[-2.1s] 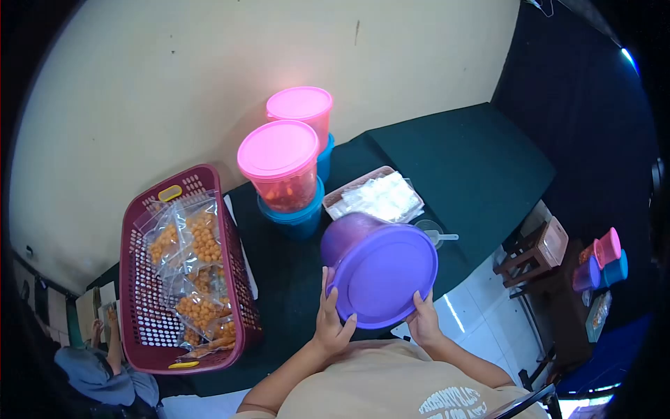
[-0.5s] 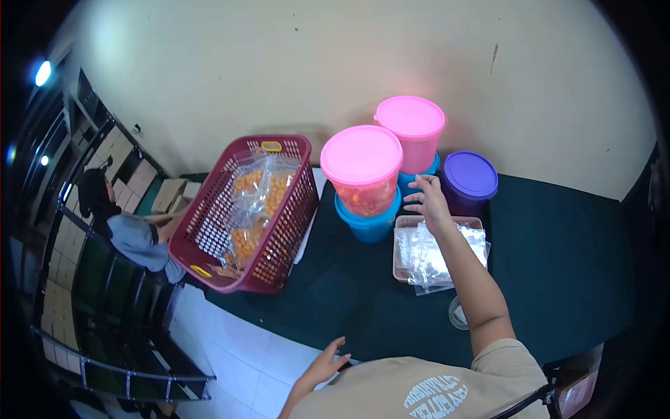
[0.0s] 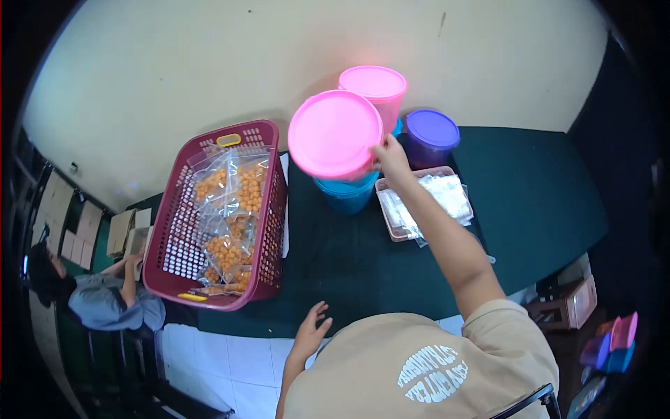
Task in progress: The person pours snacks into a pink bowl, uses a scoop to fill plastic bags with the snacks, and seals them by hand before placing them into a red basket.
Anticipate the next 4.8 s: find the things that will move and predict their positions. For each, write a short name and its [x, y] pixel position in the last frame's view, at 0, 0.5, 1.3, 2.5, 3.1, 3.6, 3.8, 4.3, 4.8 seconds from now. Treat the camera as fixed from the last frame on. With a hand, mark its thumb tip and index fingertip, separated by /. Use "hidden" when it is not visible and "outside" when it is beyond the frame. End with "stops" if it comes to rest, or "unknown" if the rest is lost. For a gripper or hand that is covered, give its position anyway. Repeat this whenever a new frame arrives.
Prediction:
pink snack tub: [343, 157] [359, 284] [363, 275] stops
round pink lid: [335, 133] [361, 275] stops
stack of clear plastic bags: [429, 205] [429, 205] [429, 205] [429, 205] [437, 173] [437, 181] [415, 202] [425, 201] [425, 201]
left hand: [332, 322]/[322, 303] [319, 291]/[319, 275] [343, 289]/[333, 266] [342, 285]/[336, 268] [342, 285]/[336, 268] [342, 284]/[336, 269] [342, 285]/[336, 268] [343, 285]/[334, 269] [351, 278]/[334, 253]
right hand: [370, 149]/[373, 143] [390, 297]/[395, 292] [443, 239]/[437, 222] [438, 220]/[427, 202] [451, 178]/[441, 167] [453, 169]/[439, 165] [433, 186]/[425, 182] [413, 222]/[409, 207] [416, 229]/[412, 224]

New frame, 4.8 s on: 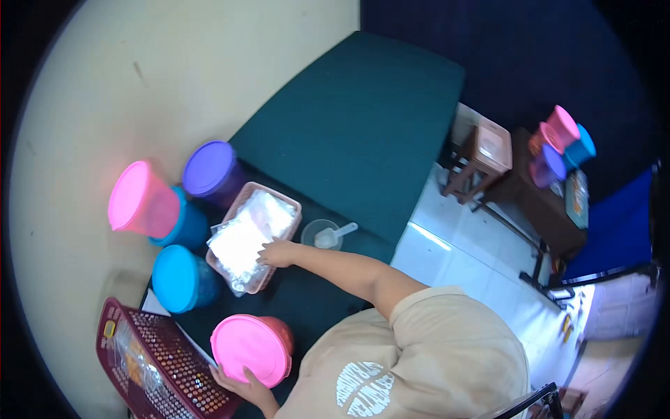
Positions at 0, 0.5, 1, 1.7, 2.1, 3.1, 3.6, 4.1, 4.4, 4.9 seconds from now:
clear zip bag: hidden [248, 353] [227, 388] [247, 384] [227, 385] [209, 397] [205, 396] [207, 396] [203, 400] outside
left hand: [243, 368]/[214, 365] [264, 379]/[193, 350] [240, 394]/[203, 384] [252, 388]/[249, 389] [227, 390]/[227, 394] [266, 393]/[232, 391] [261, 390]/[229, 387] [239, 387]/[197, 382] [233, 390]/[189, 389] outside
right hand: [265, 267]/[260, 263] [262, 384]/[251, 379] [253, 388]/[253, 385] [256, 400]/[259, 394] [253, 384]/[260, 377] [244, 384]/[236, 373] [256, 397]/[235, 391] [288, 382]/[270, 374] [290, 374]/[284, 371] [287, 360]/[279, 360]

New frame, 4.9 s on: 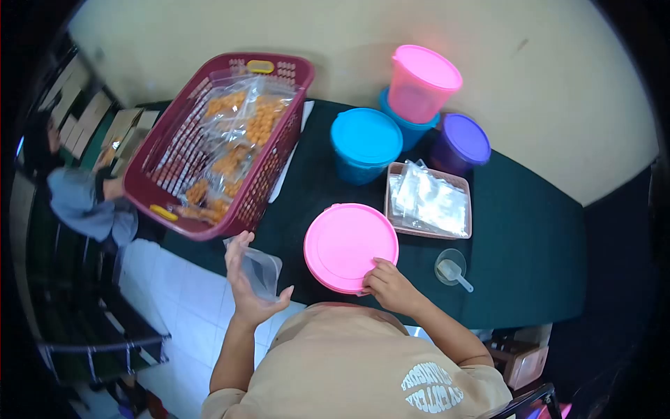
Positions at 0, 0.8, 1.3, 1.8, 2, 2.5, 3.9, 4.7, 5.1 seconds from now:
round pink lid: [351, 247] [354, 261] [364, 214] [379, 131] stops
clear zip bag: [255, 270] [284, 316] [285, 313] [284, 313] [289, 301] [297, 286] [258, 246] [261, 251] [259, 259]
small translucent scoop: [453, 273] [453, 273] [453, 273] [453, 273] [453, 273] [452, 272] [343, 247] [343, 243] [339, 255]
left hand: [289, 289]/[230, 250] [332, 312]/[303, 274] [329, 314]/[294, 277] [327, 315]/[295, 276] [323, 310]/[293, 273] [327, 290]/[308, 263] [299, 265]/[281, 220] [305, 274]/[294, 221] [300, 275]/[286, 225]
right hand: [366, 292]/[365, 285] [333, 231]/[339, 218] [389, 168]/[397, 162] [399, 159]/[407, 160] [451, 227]/[462, 218] [458, 280]/[458, 286] [356, 245]/[361, 249] [353, 245]/[365, 242] [347, 258]/[353, 256]

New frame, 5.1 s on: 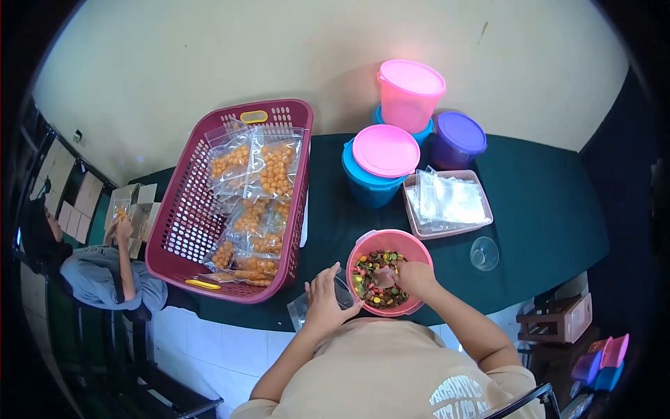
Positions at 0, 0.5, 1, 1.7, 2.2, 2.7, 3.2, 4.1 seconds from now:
clear zip bag: [317, 304] [319, 301] [321, 304] [330, 310] [365, 317] [386, 309] [350, 320] [351, 320]
small translucent scoop: [385, 277] [379, 282] [377, 273] [393, 283] [412, 291] [414, 293] [398, 258] [391, 279]
left hand: [360, 306]/[334, 265] [359, 304]/[335, 264] [365, 310]/[338, 266] [378, 306]/[354, 264] [411, 309]/[377, 272] [427, 319]/[412, 283] [367, 323]/[326, 303] [369, 324]/[329, 301]
right hand: [393, 277]/[398, 273] [387, 279]/[396, 282] [388, 271]/[397, 271] [411, 275]/[422, 269] [428, 259]/[432, 250] [418, 278]/[418, 276] [402, 257]/[404, 250] [396, 282]/[392, 276]

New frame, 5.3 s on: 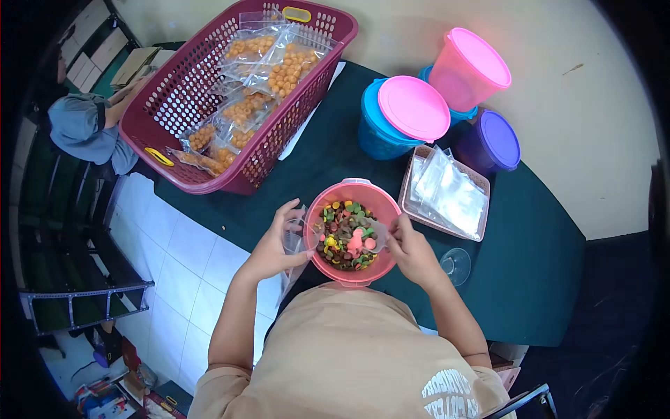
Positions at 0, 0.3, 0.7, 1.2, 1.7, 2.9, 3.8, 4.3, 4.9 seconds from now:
pink snack tub: [353, 231] [353, 231] [353, 231] [353, 231] [353, 231] [353, 231] [363, 237] [361, 234] [368, 242]
clear zip bag: [295, 247] [311, 251] [320, 265] [333, 256] [321, 289] [292, 272] [302, 271] [302, 266] [312, 267]
small translucent scoop: [368, 238] [392, 244] [381, 253] [355, 246] [359, 274] [353, 253] [358, 219] [369, 227] [359, 256]
left hand: [313, 259]/[297, 202] [328, 277]/[328, 219] [348, 291]/[347, 234] [347, 274]/[338, 177] [300, 292]/[349, 182] [306, 255]/[295, 218] [316, 252]/[313, 209] [310, 247]/[308, 206] [322, 249]/[320, 207]
right hand: [389, 241]/[393, 231] [410, 242]/[418, 233] [401, 248]/[411, 236] [399, 231]/[400, 229] [428, 262]/[436, 262] [364, 261]/[364, 254] [371, 236]/[374, 229] [390, 239]/[389, 230] [366, 253]/[371, 249]

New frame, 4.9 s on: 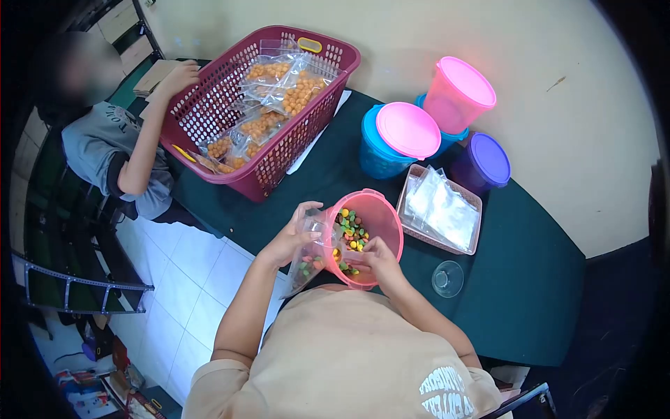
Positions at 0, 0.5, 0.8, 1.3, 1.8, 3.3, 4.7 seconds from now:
round pink lid: [408, 130] [408, 130] [408, 130] [408, 130] [408, 130] [408, 130] [374, 220]
clear zip bag: [310, 256] [292, 262] [280, 253] [312, 244] [328, 246] [282, 236] [262, 238]
small translucent scoop: [354, 255] [366, 230] [379, 226] [372, 235] [363, 242] [454, 280] [451, 286]
left hand: [320, 237]/[320, 205] [301, 242]/[300, 215] [301, 252]/[281, 212] [337, 271]/[333, 215] [346, 268]/[339, 211] [234, 209]/[247, 177] [223, 225]/[229, 182]
right hand: [360, 252]/[364, 249] [398, 230]/[398, 230] [415, 225]/[417, 226] [410, 223]/[416, 220] [385, 242]/[385, 232] [460, 279]/[468, 276] [331, 234]/[335, 222]

